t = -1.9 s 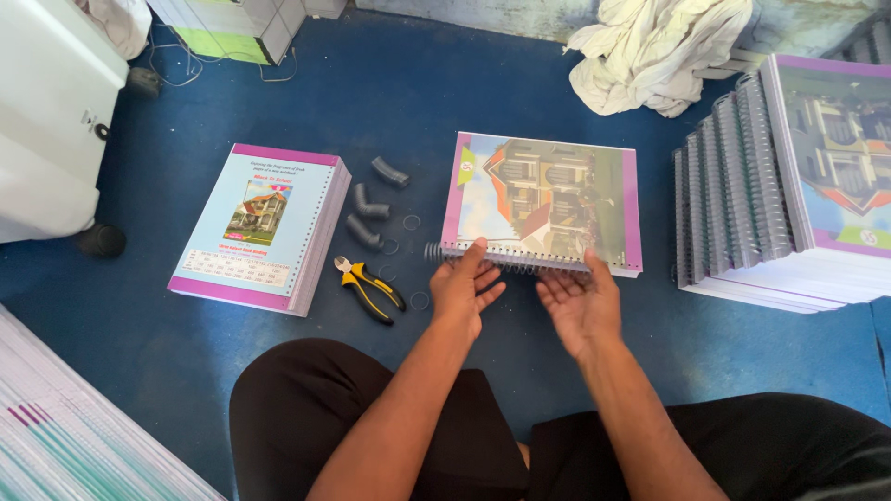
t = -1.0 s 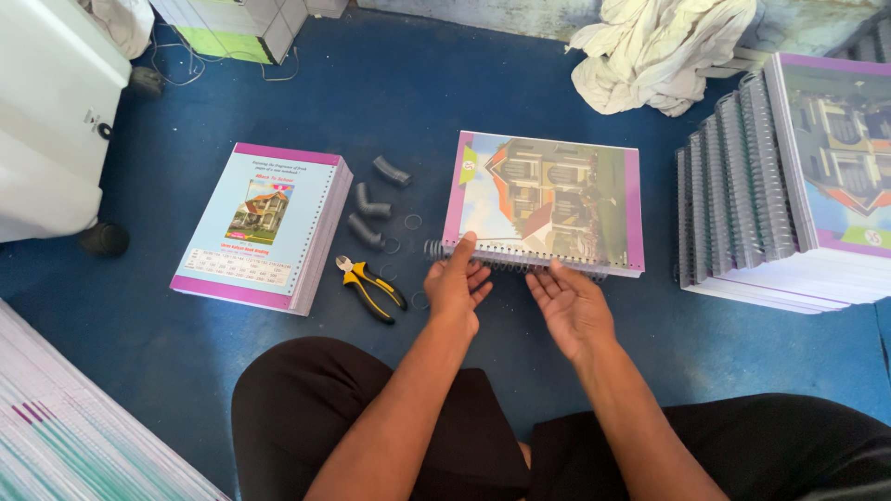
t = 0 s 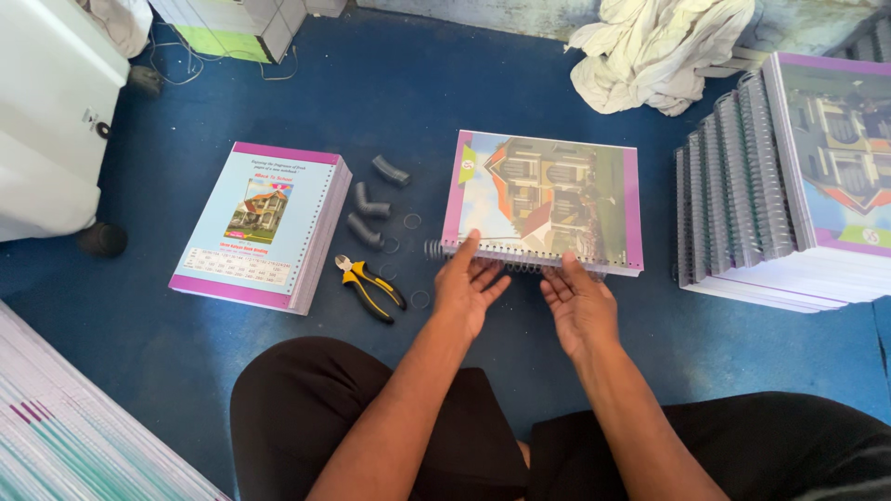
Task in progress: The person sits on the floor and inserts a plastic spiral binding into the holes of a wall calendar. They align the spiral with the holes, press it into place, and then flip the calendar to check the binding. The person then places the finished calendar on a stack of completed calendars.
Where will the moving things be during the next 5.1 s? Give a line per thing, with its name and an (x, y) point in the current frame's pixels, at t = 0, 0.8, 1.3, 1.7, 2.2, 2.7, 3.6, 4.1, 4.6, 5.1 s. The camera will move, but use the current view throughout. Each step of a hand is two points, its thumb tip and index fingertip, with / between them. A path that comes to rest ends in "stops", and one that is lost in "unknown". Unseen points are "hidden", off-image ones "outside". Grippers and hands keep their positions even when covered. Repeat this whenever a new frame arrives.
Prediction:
left hand: (474, 237)/(482, 245) (496, 251)/(492, 250) (490, 243)/(486, 254) (467, 245)/(465, 247) (464, 241)/(473, 241) (469, 235)/(469, 254) (484, 246)/(485, 245) (479, 239)/(482, 252) (476, 240)/(482, 254) (473, 246)/(472, 245)
right hand: (568, 256)/(568, 257) (587, 249)/(575, 264) (564, 260)/(561, 258) (574, 252)/(563, 260) (579, 248)/(566, 264) (594, 251)/(576, 263) (600, 254)/(583, 269) (617, 264)/(606, 272) (621, 260)/(590, 270) (624, 256)/(589, 276)

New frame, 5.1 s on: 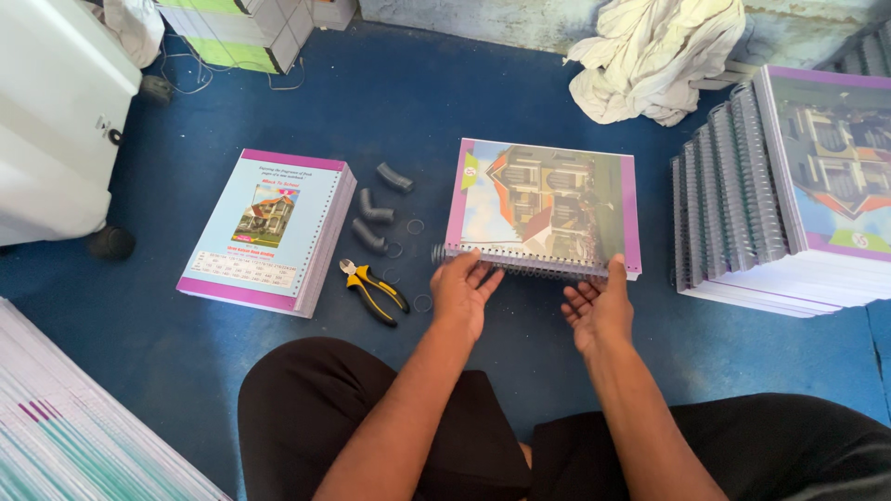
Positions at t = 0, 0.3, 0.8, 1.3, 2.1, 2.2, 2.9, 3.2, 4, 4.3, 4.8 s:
left hand: (474, 249)/(472, 248) (476, 241)/(472, 258) (473, 252)/(470, 251) (465, 245)/(470, 247) (491, 246)/(487, 250) (492, 248)/(487, 250) (477, 243)/(478, 245) (469, 247)/(466, 250) (451, 254)/(444, 248) (458, 241)/(449, 257) (489, 257)/(480, 248)
right hand: (621, 257)/(587, 278) (616, 263)/(590, 265) (616, 263)/(591, 266) (610, 255)/(576, 266) (555, 260)/(553, 257) (556, 261)/(553, 256) (554, 263)/(551, 260) (559, 264)/(552, 258) stops

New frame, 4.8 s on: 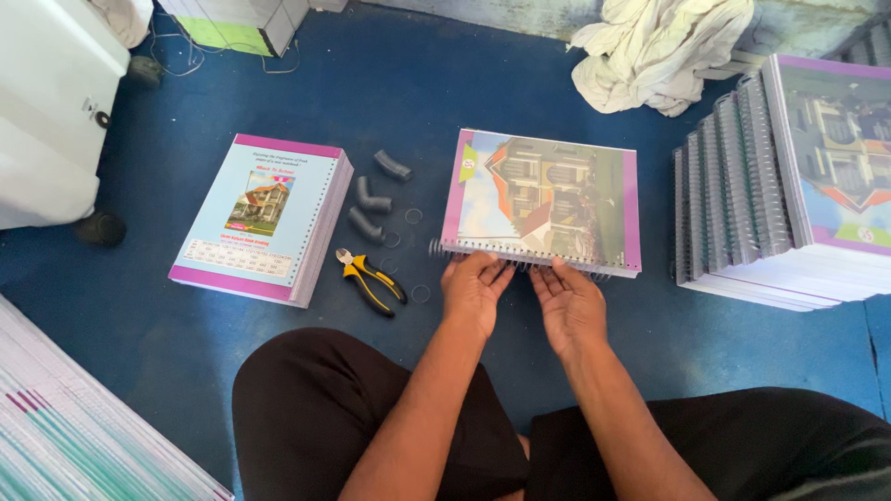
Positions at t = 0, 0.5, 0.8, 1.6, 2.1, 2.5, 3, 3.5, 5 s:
left hand: (492, 252)/(482, 243) (492, 235)/(488, 246) (511, 255)/(502, 246) (500, 248)/(499, 248) (499, 237)/(502, 247) (484, 240)/(490, 242) (478, 252)/(473, 239) (482, 238)/(482, 246) (481, 240)/(465, 249)
right hand: (557, 261)/(561, 252) (559, 261)/(562, 251) (562, 248)/(553, 261) (568, 248)/(551, 263) (616, 261)/(589, 254) (617, 261)/(590, 257) (617, 257)/(591, 260) (566, 264)/(567, 256) (561, 256)/(557, 256)

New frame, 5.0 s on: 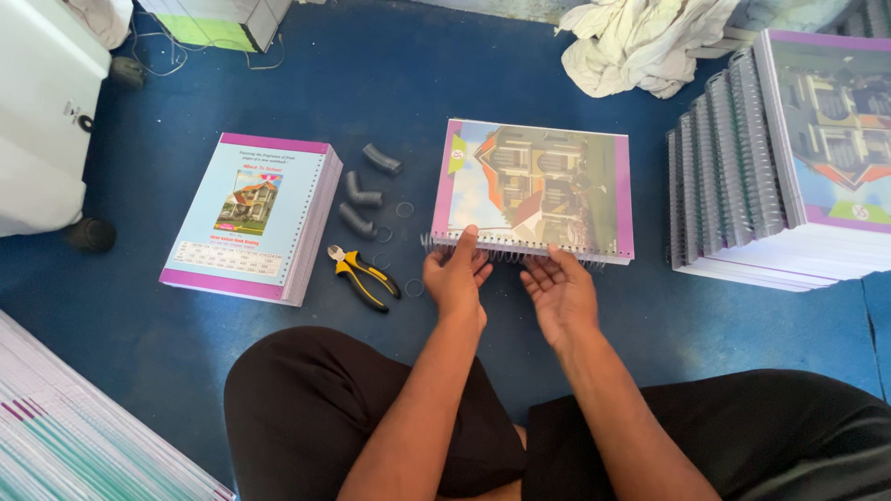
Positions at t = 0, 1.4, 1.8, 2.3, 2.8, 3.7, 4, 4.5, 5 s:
left hand: (472, 231)/(456, 241) (487, 239)/(485, 239) (469, 229)/(478, 233) (473, 226)/(472, 247) (464, 230)/(467, 233) (451, 232)/(461, 228) (451, 236)/(457, 230) (463, 224)/(462, 246) (459, 237)/(463, 232)
right hand: (552, 246)/(549, 246) (569, 244)/(555, 245) (561, 242)/(555, 245) (556, 252)/(560, 240) (570, 237)/(559, 248) (619, 247)/(594, 245) (621, 241)/(591, 252) (608, 246)/(592, 240) (618, 242)/(584, 252)

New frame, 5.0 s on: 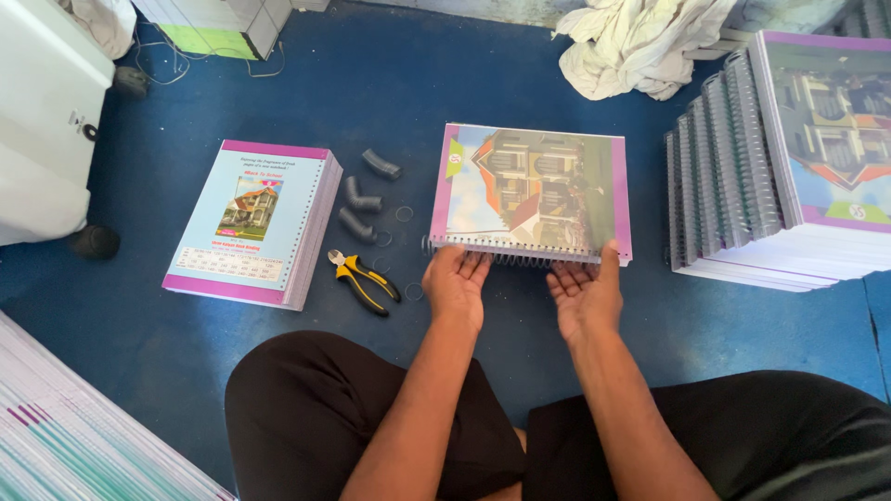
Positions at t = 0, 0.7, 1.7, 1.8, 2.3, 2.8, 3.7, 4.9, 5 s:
left hand: (456, 242)/(460, 237) (457, 239)/(464, 234) (452, 236)/(455, 243) (451, 231)/(454, 247) (482, 245)/(483, 239) (486, 231)/(491, 248) (465, 236)/(474, 236) (476, 241)/(471, 238) (476, 237)/(474, 245)
right hand: (613, 245)/(580, 255) (562, 238)/(554, 254) (561, 241)/(545, 249) (560, 244)/(556, 245) (566, 238)/(565, 251) (566, 249)/(571, 246) (584, 242)/(585, 254) (566, 243)/(557, 246) (563, 249)/(560, 242)

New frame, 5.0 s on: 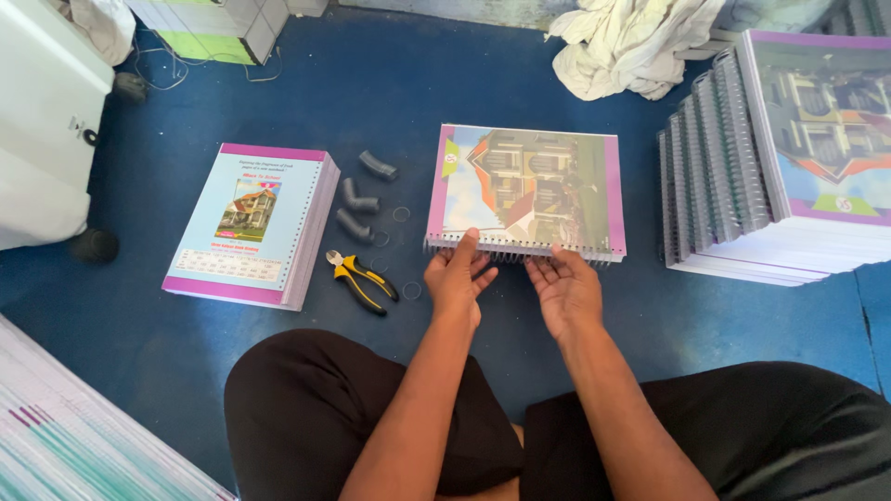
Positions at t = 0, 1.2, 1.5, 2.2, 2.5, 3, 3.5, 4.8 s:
left hand: (473, 235)/(471, 243) (479, 236)/(476, 238) (469, 237)/(469, 236) (460, 237)/(462, 234) (450, 244)/(452, 234) (442, 241)/(436, 233) (451, 227)/(444, 239) (471, 231)/(469, 243)
right hand: (558, 246)/(555, 239) (617, 243)/(582, 257) (615, 245)/(589, 245) (617, 238)/(586, 251) (621, 241)/(596, 242) (618, 239)/(587, 252) (585, 242)/(582, 245) (556, 244)/(549, 240)

